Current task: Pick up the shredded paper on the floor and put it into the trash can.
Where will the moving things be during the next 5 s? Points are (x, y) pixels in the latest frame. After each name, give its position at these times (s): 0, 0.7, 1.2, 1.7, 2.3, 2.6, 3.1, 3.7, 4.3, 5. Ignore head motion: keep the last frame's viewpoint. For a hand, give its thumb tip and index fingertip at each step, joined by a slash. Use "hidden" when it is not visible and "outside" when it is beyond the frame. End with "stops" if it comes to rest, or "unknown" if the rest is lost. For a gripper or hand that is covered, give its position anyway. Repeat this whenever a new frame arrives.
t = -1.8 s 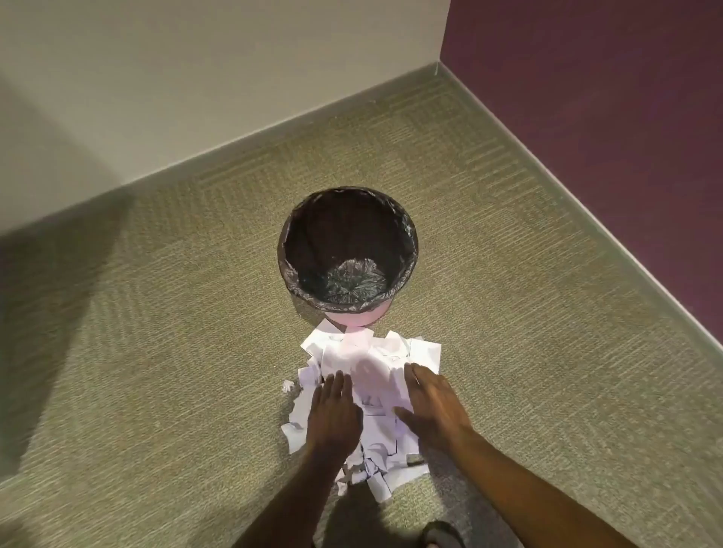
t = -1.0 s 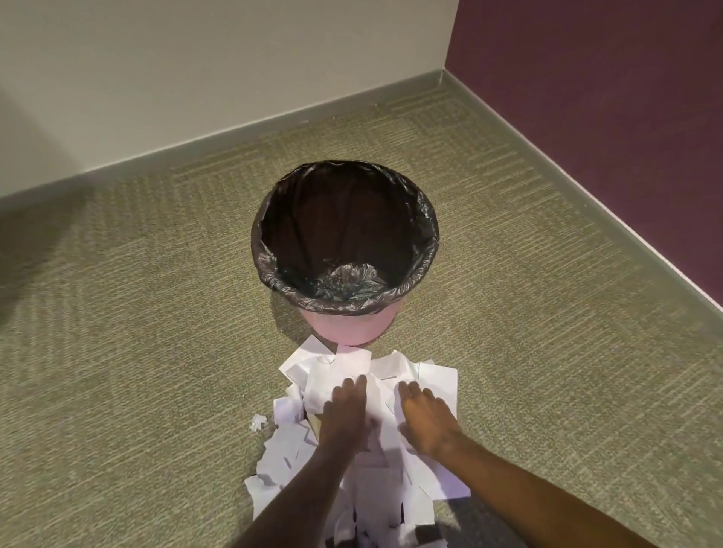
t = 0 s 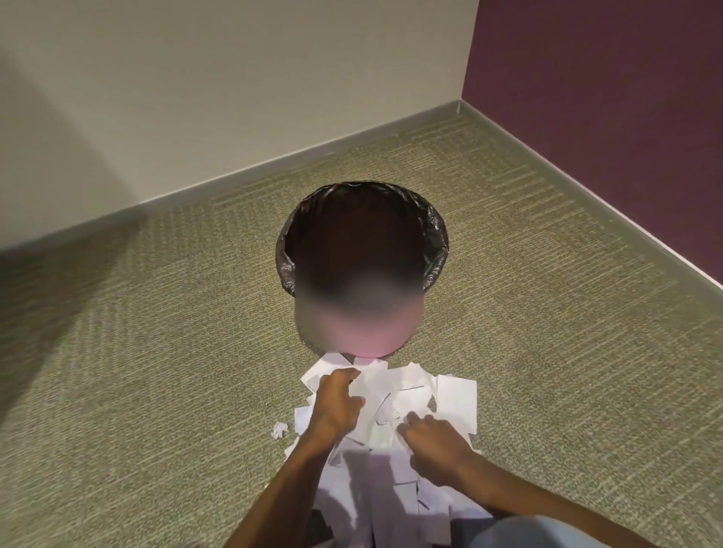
handful of white paper scraps: (361, 407) (351, 341) (327, 224) (367, 296) (367, 296) (367, 296) hidden hidden hidden hidden
handful of white paper scraps: (409, 435) (434, 404) (402, 240) (382, 292) (382, 292) (382, 292) hidden hidden hidden hidden
handful of white paper scraps: hidden hidden hidden hidden hidden (351, 445) (355, 451) (353, 401) (297, 247) (334, 248)
handful of white paper scraps: hidden hidden hidden hidden hidden (404, 455) (395, 462) (410, 407) (410, 226) (395, 231)
left hand: (364, 400)/(354, 374) (330, 329)/(333, 319) (295, 201)/(282, 188) (329, 244)/(318, 272) (366, 468)/(353, 414) (364, 497)/(355, 439) (352, 510)/(358, 475) (355, 401)/(353, 379) (309, 237)/(312, 223) (343, 235)/(342, 214)
right hand: (421, 449)/(410, 429) (424, 358)/(395, 365) (420, 209)/(395, 201) (380, 239)/(376, 242) (426, 432)/(419, 418) (400, 491)/(401, 419) (398, 466)/(387, 442) (390, 373)/(381, 370) (380, 190)/(375, 174) (385, 201)/(388, 183)

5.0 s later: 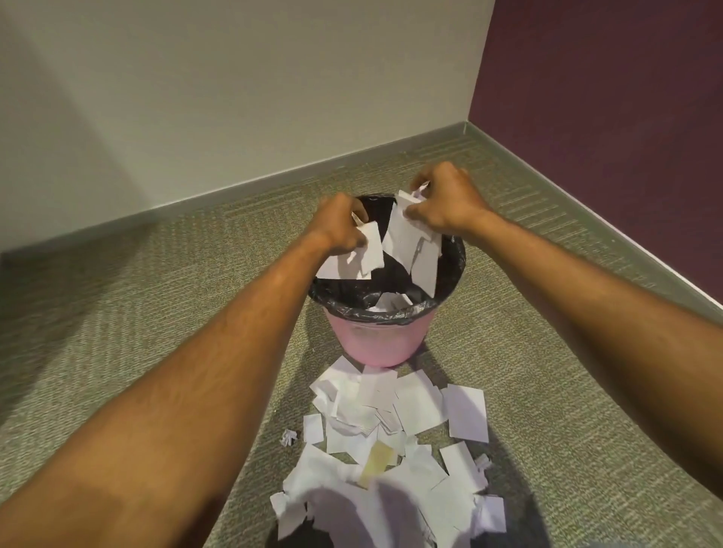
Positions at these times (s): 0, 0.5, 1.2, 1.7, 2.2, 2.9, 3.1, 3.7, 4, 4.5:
handful of white paper scraps: (355, 255) (363, 289) hidden hidden hidden hidden hidden hidden hidden hidden
handful of white paper scraps: (411, 242) (376, 296) (376, 296) (376, 296) (376, 296) (376, 296) (376, 296) hidden hidden hidden
handful of white paper scraps: hidden hidden (364, 408) (361, 403) (349, 406) (276, 343) (286, 283) hidden hidden hidden
handful of white paper scraps: hidden hidden (413, 404) (410, 404) (402, 409) (401, 257) (398, 251) (385, 296) stops
left hand: (364, 243)/(364, 223) (366, 261)/(374, 251) (372, 419)/(374, 390) (361, 410)/(370, 389) (352, 399)/(363, 388) (262, 367)/(255, 336) (270, 311)/(271, 276) (342, 255)/(336, 272) (342, 414)/(328, 404) (381, 529)/(361, 451)
right hand: (409, 212)/(411, 195) (385, 319)/(390, 325) (422, 428)/(411, 371) (421, 423)/(412, 396) (426, 403)/(408, 390) (419, 272)/(401, 260) (414, 264)/(405, 256) (405, 292)/(395, 295) (427, 404)/(422, 404) (416, 503)/(411, 435)

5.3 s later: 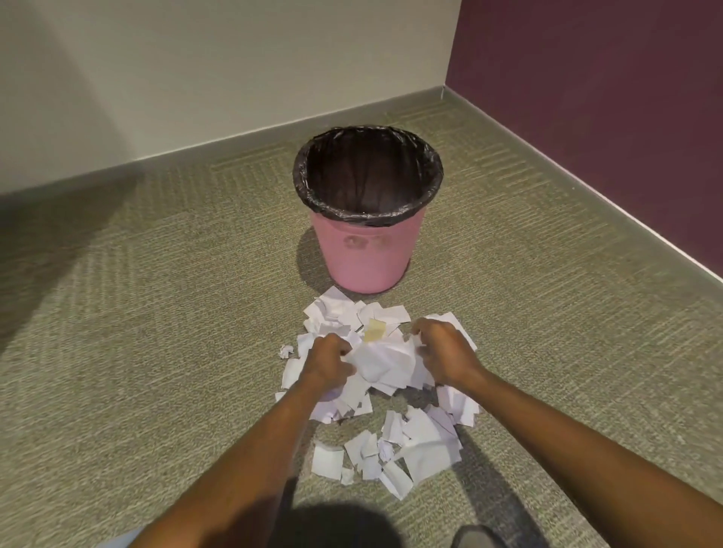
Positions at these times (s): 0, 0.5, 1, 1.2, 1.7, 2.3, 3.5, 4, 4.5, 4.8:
handful of white paper scraps: (361, 362) (356, 359) (354, 359) (354, 356) (329, 258) (360, 198) hidden hidden hidden hidden
handful of white paper scraps: (407, 364) (425, 349) (417, 352) (417, 349) (431, 239) (397, 190) hidden hidden hidden hidden
handful of white paper scraps: hidden hidden hidden hidden (382, 362) (382, 362) (382, 362) (387, 356) (368, 250) (332, 144)
handful of white paper scraps: hidden hidden hidden hidden (439, 346) (439, 346) (439, 346) (428, 348) (438, 228) (402, 156)
left hand: (351, 370)/(334, 360) (340, 362)/(326, 358) (345, 365)/(334, 360) (344, 363)/(334, 362) (307, 262)/(307, 246) (356, 169)/(344, 164) (384, 382)/(374, 346) (365, 366)/(363, 368) (347, 273)/(344, 266) (320, 181)/(310, 171)
right hand: (428, 345)/(419, 334) (452, 335)/(450, 336) (440, 335)/(441, 340) (446, 335)/(442, 338) (473, 237)/(467, 231) (422, 172)/(415, 167) (432, 387)/(422, 338) (448, 349)/(435, 349) (435, 221)/(430, 209) (401, 142)/(397, 130)

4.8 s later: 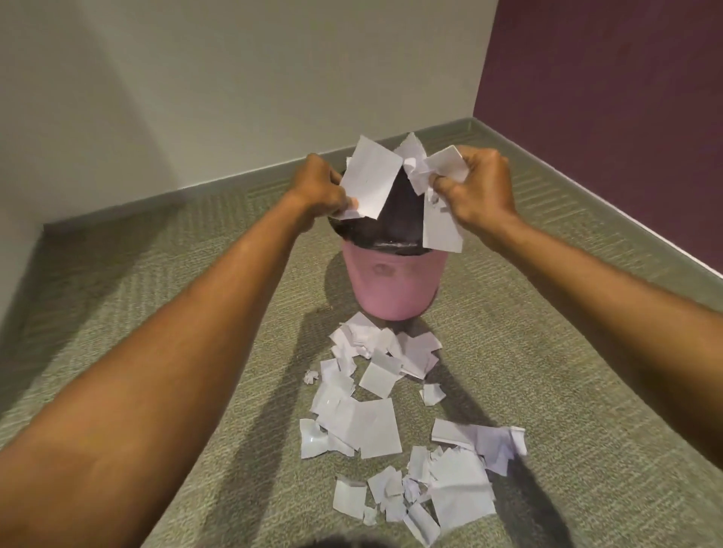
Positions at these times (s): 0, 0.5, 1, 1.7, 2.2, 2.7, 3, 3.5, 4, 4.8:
handful of white paper scraps: (368, 179) (370, 198) hidden hidden hidden hidden hidden hidden hidden hidden
handful of white paper scraps: (436, 190) (420, 190) hidden hidden hidden hidden hidden hidden hidden hidden
handful of white paper scraps: (377, 362) (377, 362) (377, 362) (377, 362) (382, 359) (384, 354) (379, 293) (389, 181) hidden hidden
handful of white paper scraps: (417, 353) (417, 353) (417, 353) (417, 353) (407, 365) (419, 342) (415, 255) (428, 209) hidden hidden
left hand: (353, 211)/(344, 201) (376, 203)/(367, 188) (310, 307)/(309, 302) (387, 391)/(381, 328) (376, 376)/(373, 376) (366, 361)/(364, 366) (371, 303)/(367, 296) (377, 192)/(371, 182) (343, 228)/(342, 250) (370, 471)/(363, 405)
right hand: (433, 174)/(429, 163) (413, 175)/(417, 164) (431, 246)/(419, 248) (404, 391)/(395, 330) (429, 376)/(410, 361) (431, 339)/(421, 332) (431, 244)/(415, 230) (428, 191)/(429, 188) (433, 243)/(422, 247) (456, 454)/(431, 403)

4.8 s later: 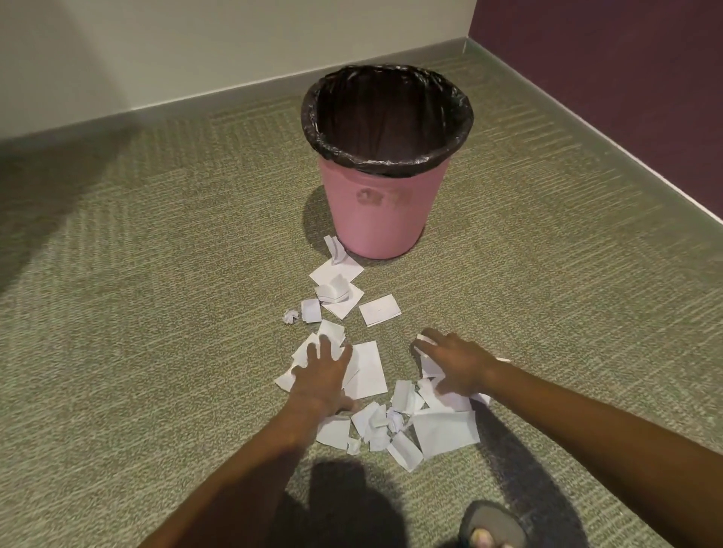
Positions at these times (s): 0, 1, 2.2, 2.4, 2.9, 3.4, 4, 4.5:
handful of white paper scraps: (316, 359) (323, 353) (363, 15) (372, 54) hidden hidden hidden hidden
handful of white paper scraps: (438, 373) (427, 375) (405, 47) (405, 81) hidden hidden hidden hidden
handful of white paper scraps: (337, 280) (337, 280) (337, 280) (337, 280) (337, 280) (347, 283) (339, 295) (338, 335)
left hand: (353, 406)/(346, 343) (329, 376)/(342, 363) (332, 38)/(352, 16) (359, 74)/(369, 43) (292, 206)/(290, 213) (334, 283)/(352, 251) (329, 295)/(351, 267) (337, 316)/(344, 313)
right hand: (440, 388)/(416, 340) (423, 357)/(416, 348) (419, 45)/(418, 51) (413, 81)/(410, 76) (422, 184)/(412, 189) (397, 323)/(385, 295) (359, 316)/(352, 298) (389, 355)/(389, 326)

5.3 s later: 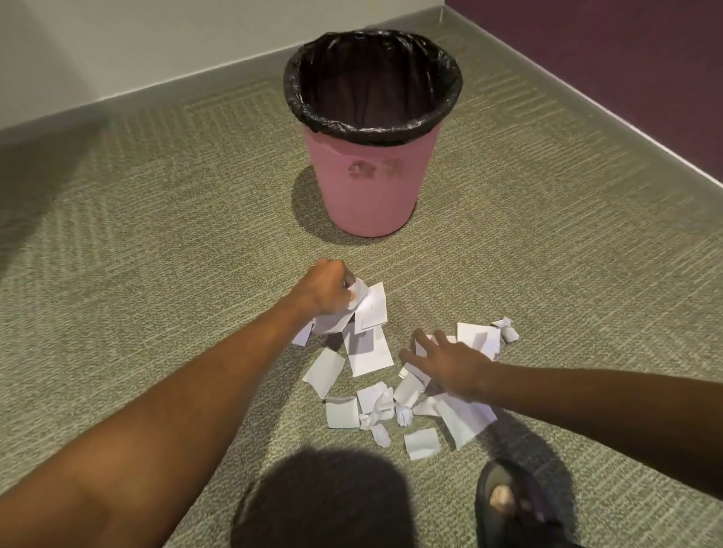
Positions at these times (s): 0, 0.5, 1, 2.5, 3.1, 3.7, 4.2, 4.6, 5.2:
handful of white paper scraps: (357, 307) (374, 291) outside hidden hidden hidden hidden hidden hidden
handful of white paper scraps: (416, 375) (420, 387) (410, 395) (398, 322) (370, 83) hidden hidden hidden hidden
rectangular white paper scrap: (367, 349) (367, 349) (367, 349) (375, 346) (384, 355) (387, 176) (389, 117) hidden hidden
handful of white paper scraps: (479, 340) (479, 340) (479, 340) (479, 340) (479, 340) (479, 340) (479, 340) (475, 338) (460, 350)
handful of white paper scraps: hidden hidden hidden (434, 400) (434, 400) (434, 400) (434, 400) (434, 400) (455, 418)
left hand: (342, 290)/(345, 283) (356, 275)/(355, 286) (359, 10)/(367, 13) (382, 375)/(371, 319) (379, 364)/(381, 339) (387, 173)/(383, 164) (396, 79)/(373, 63) (463, 444)/(446, 365) (441, 415)/(452, 410)
right hand: (439, 382)/(406, 348) (423, 364)/(419, 361) (414, 418)/(389, 353) (390, 309)/(394, 310) (365, 89)/(373, 80) (437, 68)/(411, 71) (476, 239)/(469, 232) (482, 369)/(466, 312) (472, 357)/(455, 337)

